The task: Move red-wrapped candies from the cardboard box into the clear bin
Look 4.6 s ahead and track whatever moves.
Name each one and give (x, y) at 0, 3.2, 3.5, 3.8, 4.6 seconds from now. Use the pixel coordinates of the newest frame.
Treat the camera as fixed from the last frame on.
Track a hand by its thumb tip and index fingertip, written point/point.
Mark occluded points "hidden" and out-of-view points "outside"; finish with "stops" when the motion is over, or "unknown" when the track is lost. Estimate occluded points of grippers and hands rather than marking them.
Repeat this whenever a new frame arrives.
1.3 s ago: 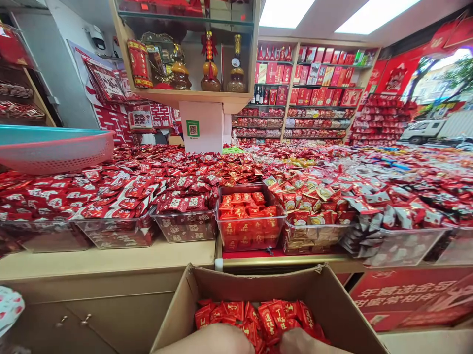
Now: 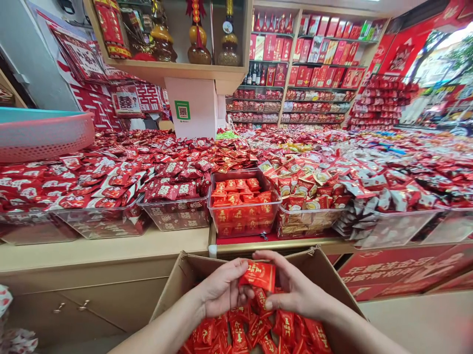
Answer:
red-wrapped candy: hidden (259, 287) (253, 272) (253, 268) (258, 177)
red-wrapped candy: hidden (233, 294) (239, 315) (239, 306) (238, 297)
left hand: (249, 263)/(254, 267) (227, 305)/(238, 287) (249, 305)/(253, 286) (247, 270)/(247, 280) (243, 278)/(239, 287)
right hand: (267, 302)/(258, 259) (274, 317)/(267, 297) (259, 299)/(262, 272) (255, 273)/(254, 276) (255, 177)/(257, 172)

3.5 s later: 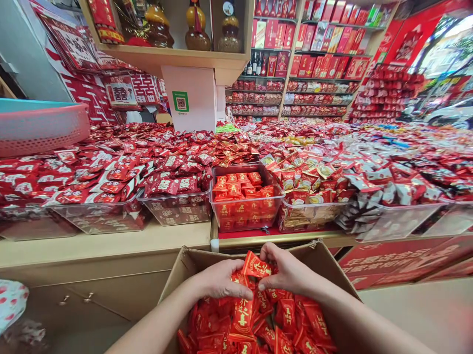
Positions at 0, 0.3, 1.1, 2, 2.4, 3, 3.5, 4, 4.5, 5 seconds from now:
red-wrapped candy: (256, 265) (255, 262) (261, 170) (247, 184) (247, 186) (246, 183) (247, 184) (248, 182) hidden hidden
red-wrapped candy: (242, 307) (242, 299) (240, 289) (238, 282) (238, 283) (236, 277) (236, 279) stops
left hand: (253, 298)/(256, 279) (249, 264)/(250, 273) (246, 271)/(241, 280) (244, 274)/(238, 282) (244, 276)/(238, 282) (243, 280)/(237, 285) (243, 282)/(236, 286) (243, 284)/(236, 285) (243, 284)/(236, 285) (243, 275)/(237, 280)
right hand: (262, 291)/(265, 266) (258, 267)/(256, 269) (258, 170)/(260, 165) (246, 185)/(247, 184) (251, 188)/(249, 188) (250, 185)/(248, 183) (252, 189)/(251, 188) (248, 192)/(243, 190) (255, 195)/(252, 199) (255, 190)/(254, 193)

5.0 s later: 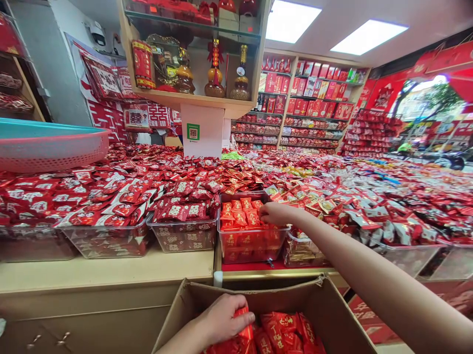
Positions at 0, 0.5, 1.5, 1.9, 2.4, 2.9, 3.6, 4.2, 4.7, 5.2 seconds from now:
red-wrapped candy: (244, 325) (251, 287) (268, 203) (256, 209) hidden hidden hidden hidden hidden hidden
red-wrapped candy: hidden hidden (243, 308) (242, 315) (244, 316) (244, 316) (244, 291) (246, 287) (252, 289) (250, 288)
left hand: (252, 317)/(244, 322) (246, 284)/(243, 286) (250, 289)/(251, 293) (251, 296)/(251, 300) (250, 297)/(251, 301) (251, 297)/(251, 301) (247, 288)/(246, 268) (252, 293)/(245, 269) (244, 283)/(240, 265) (248, 288)/(240, 261)
right hand: (264, 220)/(262, 222) (263, 294)/(260, 269) (271, 211)/(272, 206) (261, 209)/(257, 199) (260, 213)/(260, 214) unknown

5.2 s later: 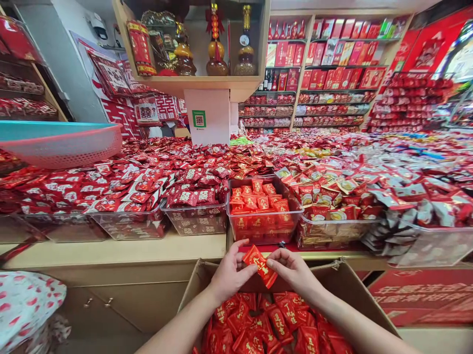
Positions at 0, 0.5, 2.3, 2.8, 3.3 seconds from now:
left hand: (258, 267)/(250, 242) (258, 268)/(255, 247) (256, 265)/(255, 252) (255, 261)/(253, 246) (258, 267)/(250, 241)

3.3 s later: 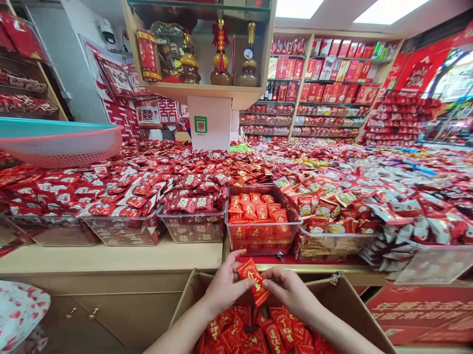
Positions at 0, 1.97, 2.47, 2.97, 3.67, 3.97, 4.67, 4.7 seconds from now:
red-wrapped candy: hidden hidden hidden hidden (265, 286) (253, 273) (252, 280) (251, 276)
left hand: (255, 280)/(247, 252) (250, 269)/(251, 264) unknown

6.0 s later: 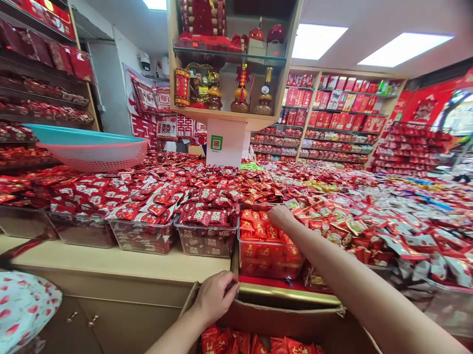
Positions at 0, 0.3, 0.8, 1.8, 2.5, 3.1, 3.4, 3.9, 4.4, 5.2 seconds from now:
red-wrapped candy: hidden hidden hidden (290, 286) (276, 302) (265, 284) (263, 287) (277, 218) hidden hidden
left hand: (236, 284)/(237, 287) (236, 283)/(238, 287) (241, 313)/(236, 310) (292, 301)/(280, 268) (279, 294)/(269, 271) (267, 279)/(256, 261) (260, 273)/(256, 263) (253, 279)/(255, 279) (252, 282)/(254, 283) (256, 287)/(258, 288)
right hand: (268, 216)/(272, 217) (273, 215)/(274, 218) outside (289, 263)/(283, 277) (280, 282)/(284, 288) (279, 290)/(279, 288) (276, 302)/(272, 298) (280, 225)/(279, 226) (274, 214)/(273, 218) outside

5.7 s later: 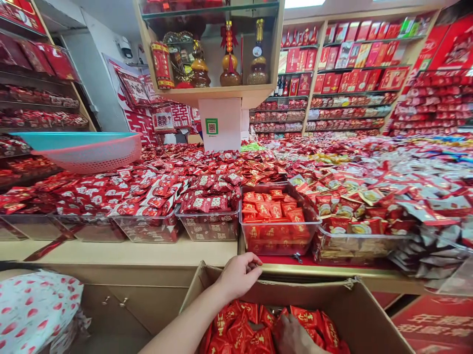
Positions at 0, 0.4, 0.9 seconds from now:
red-wrapped candy: hidden (265, 327) (276, 269)
left hand: (262, 270)/(264, 268) (262, 268)/(264, 265) (274, 268)/(271, 264)
right hand: (284, 342)/(277, 340) (278, 335)/(266, 324) (276, 277)/(278, 268)

